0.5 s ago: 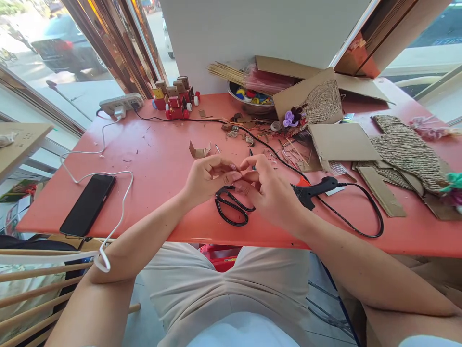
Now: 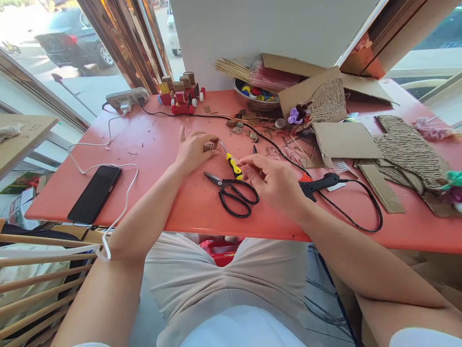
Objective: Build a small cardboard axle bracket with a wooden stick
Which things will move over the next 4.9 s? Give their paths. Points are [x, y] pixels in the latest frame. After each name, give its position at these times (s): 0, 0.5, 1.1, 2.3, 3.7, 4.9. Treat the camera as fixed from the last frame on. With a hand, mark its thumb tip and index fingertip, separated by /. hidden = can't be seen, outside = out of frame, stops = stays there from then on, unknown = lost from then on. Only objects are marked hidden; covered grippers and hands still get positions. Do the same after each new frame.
folded cardboard bracket: [209, 146] [232, 156] [234, 163] [240, 169] [240, 170] [241, 176]
left hand: [217, 152]/[219, 143] [239, 170]/[236, 153] [248, 185]/[240, 161] [253, 195]/[247, 171] [254, 189]/[244, 169] [251, 193]/[244, 177]
right hand: [239, 167]/[232, 171] [245, 167]/[235, 167] [241, 170]/[235, 177] [243, 175]/[234, 182] [241, 174]/[235, 185] [235, 177]/[243, 196]

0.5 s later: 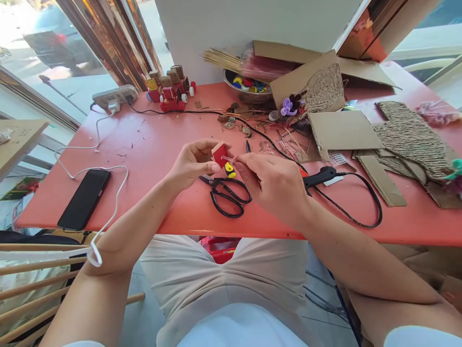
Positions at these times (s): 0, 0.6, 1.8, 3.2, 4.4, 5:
folded cardboard bracket: [219, 154] [221, 162] [226, 169] [227, 169] [229, 175] [228, 169]
left hand: [226, 169]/[226, 150] [235, 185]/[230, 159] [240, 196]/[236, 169] [241, 189]/[234, 167] [240, 192]/[234, 175] [240, 185]/[236, 165]
right hand: [234, 164]/[226, 164] [231, 168]/[226, 175] [232, 174]/[225, 181] [230, 172]/[225, 183] [220, 177]/[233, 196] [235, 176]/[227, 178]

